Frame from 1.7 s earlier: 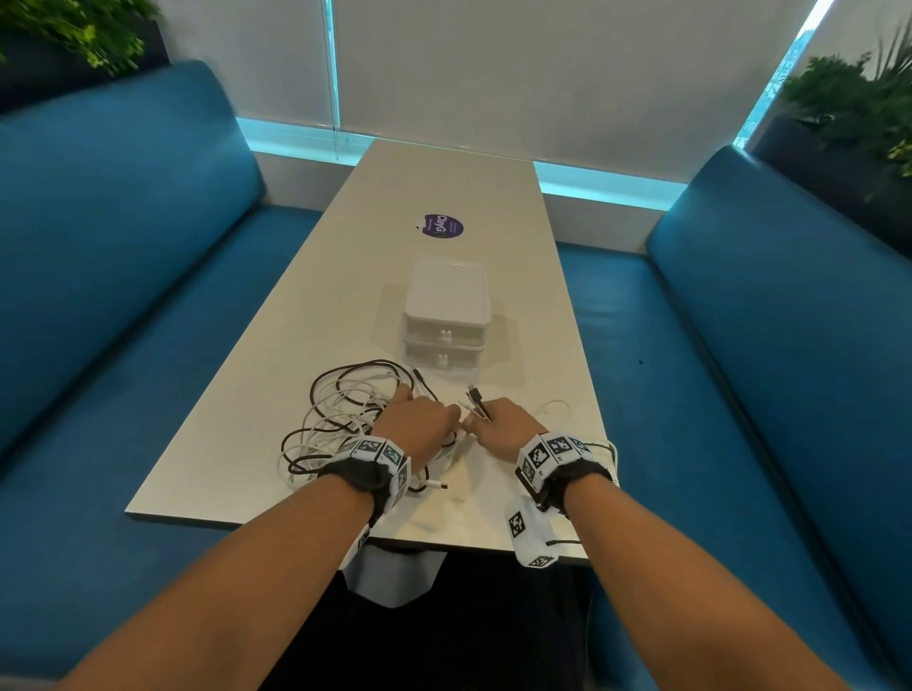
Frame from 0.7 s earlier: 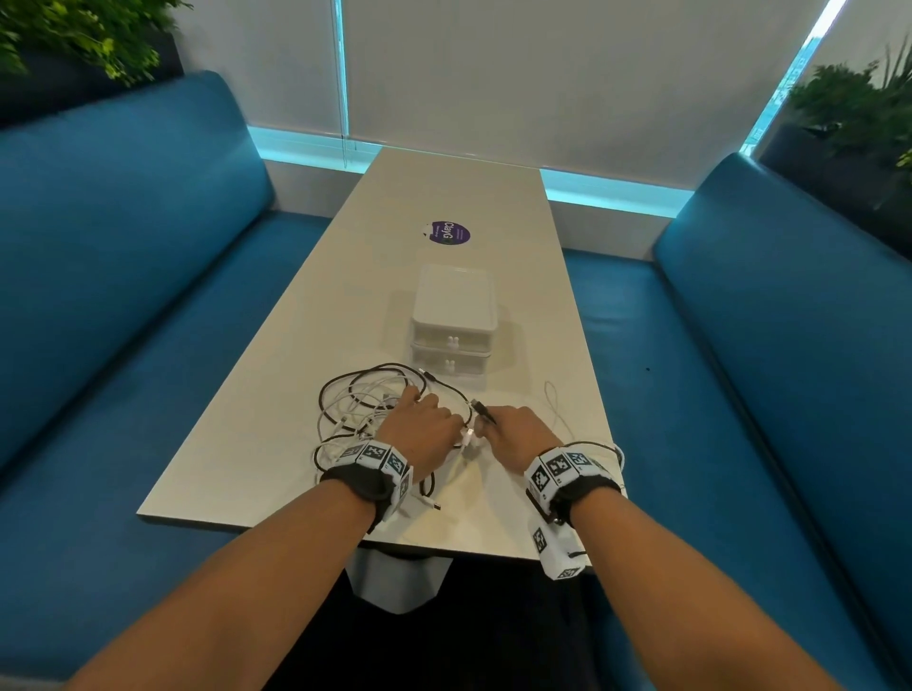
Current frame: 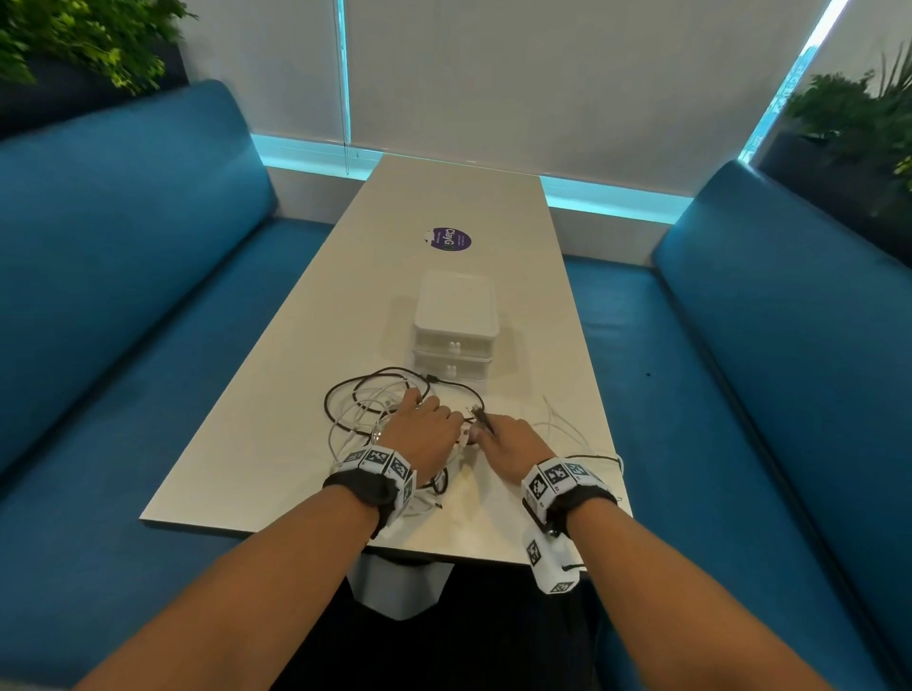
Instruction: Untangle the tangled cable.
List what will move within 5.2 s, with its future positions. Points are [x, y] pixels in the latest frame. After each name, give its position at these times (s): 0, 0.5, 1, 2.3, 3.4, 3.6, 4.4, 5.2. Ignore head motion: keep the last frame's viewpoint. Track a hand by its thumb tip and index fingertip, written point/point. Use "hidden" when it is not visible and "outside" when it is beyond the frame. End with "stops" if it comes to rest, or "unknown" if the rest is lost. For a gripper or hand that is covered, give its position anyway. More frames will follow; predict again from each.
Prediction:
thin white cable: [559, 422] [570, 406] [571, 407] [587, 410] [562, 397] [568, 396] [573, 407] [576, 425]
left hand: [437, 434]/[444, 427] [444, 430]/[433, 424] [431, 444]/[451, 421] [450, 430]/[441, 431] [428, 435]/[418, 437] [433, 433]/[427, 441] [446, 431]/[443, 431] [427, 415]/[421, 427]
right hand: [473, 427]/[475, 436] [507, 413]/[504, 430] [500, 402]/[493, 416] [491, 421]/[491, 437] [497, 423]/[505, 432] [535, 414]/[539, 421] [497, 406]/[496, 403] [603, 423]/[596, 427]

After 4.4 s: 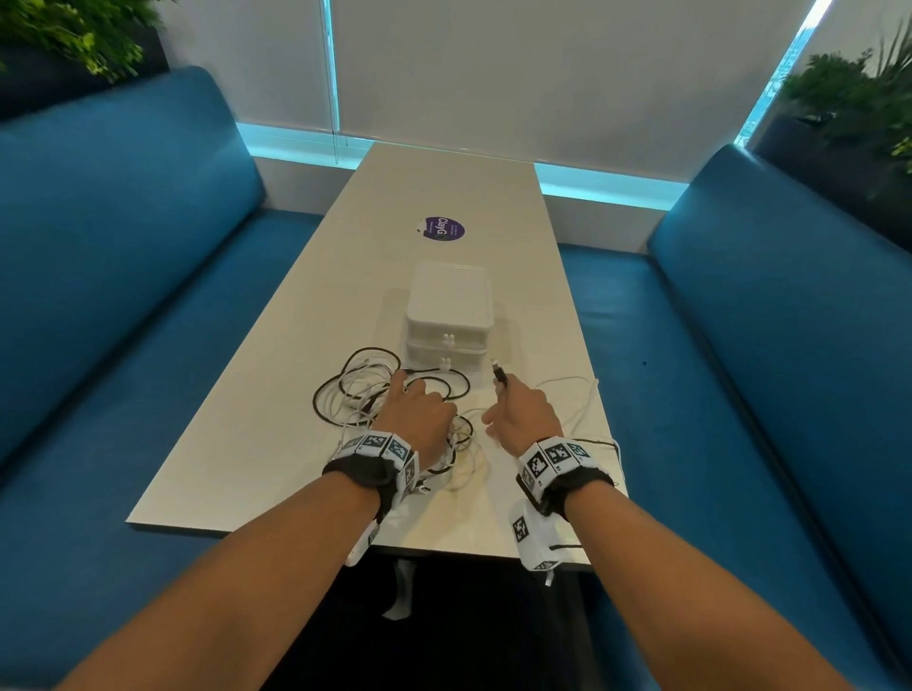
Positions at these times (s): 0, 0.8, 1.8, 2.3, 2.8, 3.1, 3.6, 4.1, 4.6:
thin white cable: [570, 399] [573, 417] [538, 423] [547, 400] [562, 399] [564, 400] [557, 402] [562, 398] [549, 395]
black cable: [379, 385] [384, 381] [406, 388] [383, 384] [453, 419] [464, 408] [460, 405] [482, 434] [462, 439]
left hand: [442, 425]/[438, 426] [422, 410]/[416, 422] [388, 395]/[395, 396] [448, 446]/[424, 444] [453, 430]/[456, 411] [468, 407]/[448, 425] [466, 421]/[455, 430] [465, 441]/[452, 439] [441, 442]/[442, 441]
right hand: [493, 399]/[492, 395] [601, 414]/[594, 418] [391, 490]/[399, 485] [449, 436]/[455, 437] [479, 405]/[483, 410] [483, 387]/[497, 408] [470, 399]/[470, 423] [506, 381]/[497, 401] [464, 410]/[469, 424]

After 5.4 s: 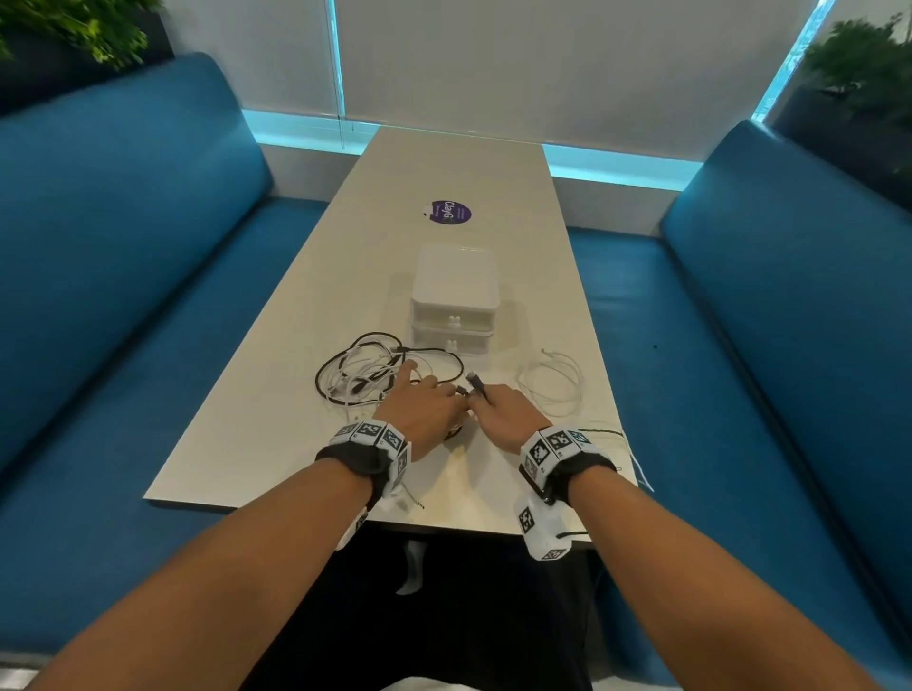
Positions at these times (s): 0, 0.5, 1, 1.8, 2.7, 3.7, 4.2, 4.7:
thin white cable: [551, 380] [568, 372] [560, 378] [568, 374] [580, 377] [558, 382] [571, 377] [560, 378]
black cable: [465, 406] [492, 410] [521, 396] [523, 400] [537, 402] [546, 375] [549, 370] [550, 368]
left hand: [453, 411]/[456, 403] [447, 412]/[440, 408] [445, 409]/[444, 404] [440, 409]/[439, 410] [432, 407]/[429, 405] [442, 409]/[441, 405] [440, 401]/[434, 398] [444, 406]/[442, 400]
right hand: [474, 395]/[474, 414] [538, 404]/[543, 407] [480, 402]/[486, 411] [496, 387]/[504, 390] [526, 399]/[534, 410] [466, 408]/[473, 414] [499, 404]/[505, 388] [459, 408]/[477, 421]

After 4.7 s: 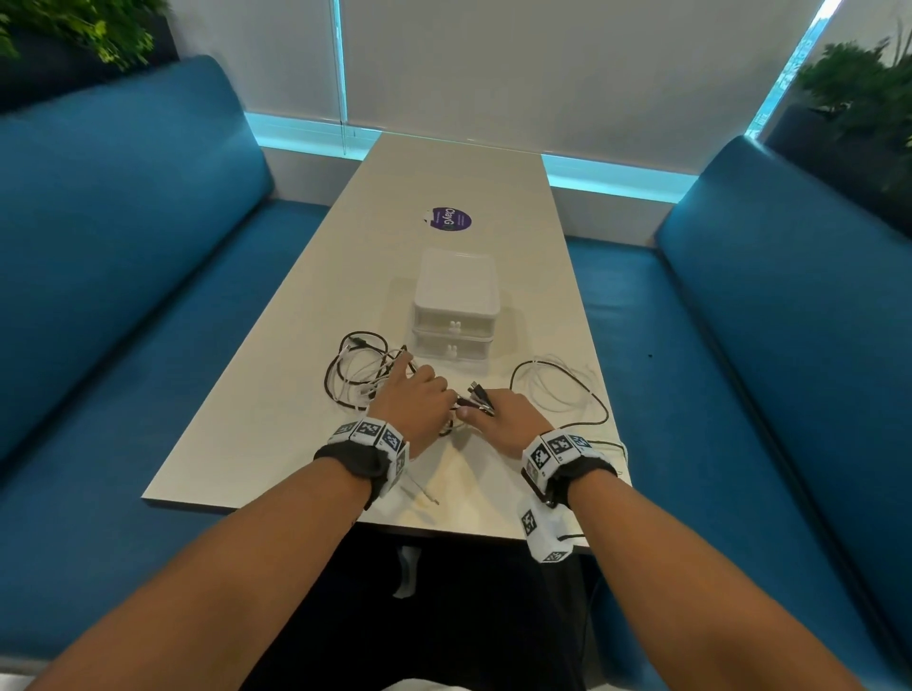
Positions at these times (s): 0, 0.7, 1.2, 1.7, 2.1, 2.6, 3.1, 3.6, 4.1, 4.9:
thin white cable: [559, 383] [563, 377] [568, 374] [582, 372] [570, 373] [584, 376] [566, 375] [580, 377] [588, 383] [618, 450]
black cable: [549, 373] [548, 367] [552, 366] [559, 362] [563, 373] [571, 375] [567, 378] [575, 378] [570, 387] [533, 384]
left hand: [444, 410]/[442, 403] [417, 372]/[433, 367] [438, 408]/[454, 404] [430, 415]/[436, 420] [437, 412]/[439, 410] [436, 414]/[428, 418] [440, 415]/[428, 416] [446, 426]/[427, 402] [419, 400]/[426, 386] [434, 396]/[441, 380]
right hand: [458, 412]/[476, 425] [486, 407]/[501, 418] [493, 413]/[510, 423] [537, 400]/[537, 402] [464, 420]/[471, 434] [520, 389]/[525, 395] [470, 416]/[482, 430] [497, 408]/[509, 422] [537, 407]/[543, 423] [506, 413]/[513, 427]

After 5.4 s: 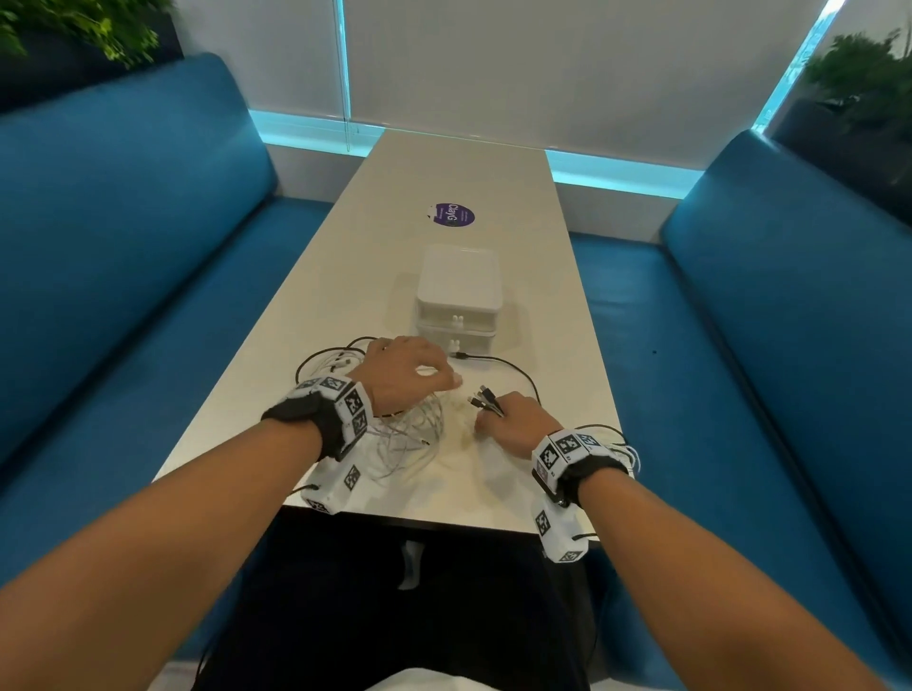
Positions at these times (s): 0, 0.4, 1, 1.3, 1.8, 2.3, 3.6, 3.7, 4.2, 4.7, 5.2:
tangle of black and white cables: [378, 399] [381, 404] [364, 380] stops
thin white cable: [627, 456] [629, 457] [628, 455] [630, 450] [628, 450] [625, 438] hidden hidden hidden hidden hidden
white cable: [409, 435] [406, 433] [468, 380] [476, 381] [476, 383] [477, 398] [479, 415] [481, 414] [470, 418] [463, 413] [482, 396]
left hand: [459, 381]/[453, 387] [402, 439]/[430, 425] [475, 373]/[459, 388] [478, 390]/[469, 393] [474, 399]/[466, 390] [478, 389]/[461, 401] [455, 399]/[445, 411] [457, 396]/[441, 411] [470, 393]/[461, 400] [456, 396]/[450, 400] [457, 395]/[449, 403]
right hand: [482, 418]/[490, 433] [489, 417]/[481, 434] [493, 383]/[483, 412] [479, 374]/[493, 405] [480, 372]/[486, 397] [488, 373]/[486, 395] [504, 383]/[506, 401] [508, 390]/[505, 403] [478, 369]/[469, 384] [472, 401]/[484, 417] [513, 373]/[515, 382]

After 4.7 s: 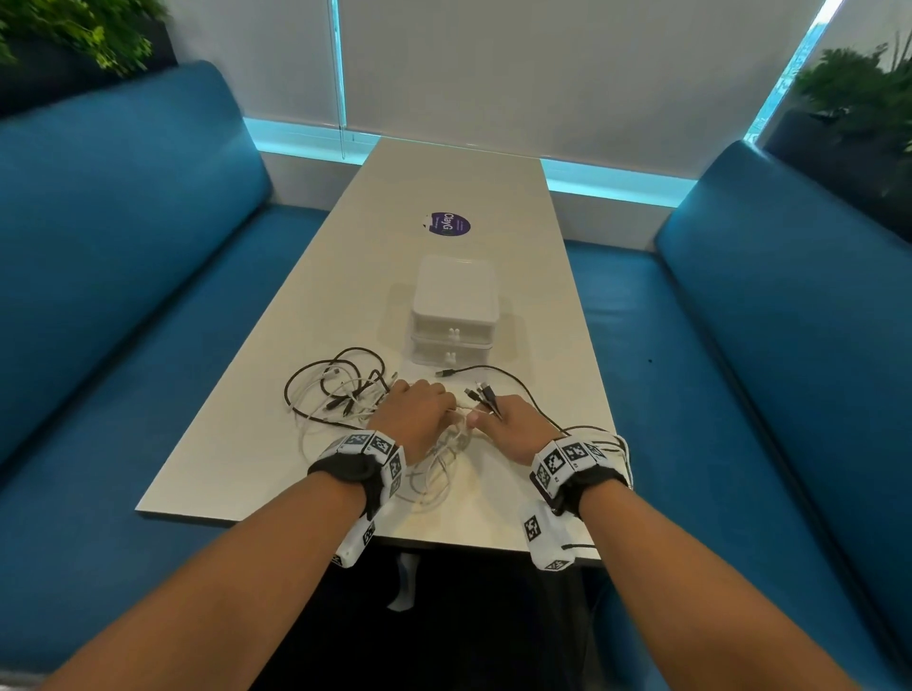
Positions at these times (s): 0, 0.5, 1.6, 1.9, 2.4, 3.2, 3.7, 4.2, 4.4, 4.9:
black cable: [527, 392] [537, 393] [543, 398] [542, 397] [571, 392] [564, 391] [574, 393] [567, 395] [572, 394] [576, 394]
white cable: [460, 427] [479, 410] [468, 417] [456, 421] [477, 390] [460, 425] [480, 426] [476, 423] [486, 414] [484, 388]
left hand: [452, 411]/[447, 415] [454, 409]/[445, 418] [443, 410]/[430, 417] [437, 413]/[431, 412] [426, 416]/[417, 422] [430, 411]/[439, 409] [438, 417]/[432, 417] [424, 422]/[439, 420] [439, 415]/[450, 401] [421, 409]/[445, 398]
right hand: [469, 416]/[481, 432] [511, 387]/[512, 396] [478, 395]/[483, 398] [464, 412]/[469, 422] [518, 388]/[528, 392] [461, 415]/[467, 421] [510, 396]/[513, 396] [490, 421]/[497, 433] [517, 410]/[523, 420] [494, 396]/[495, 404]

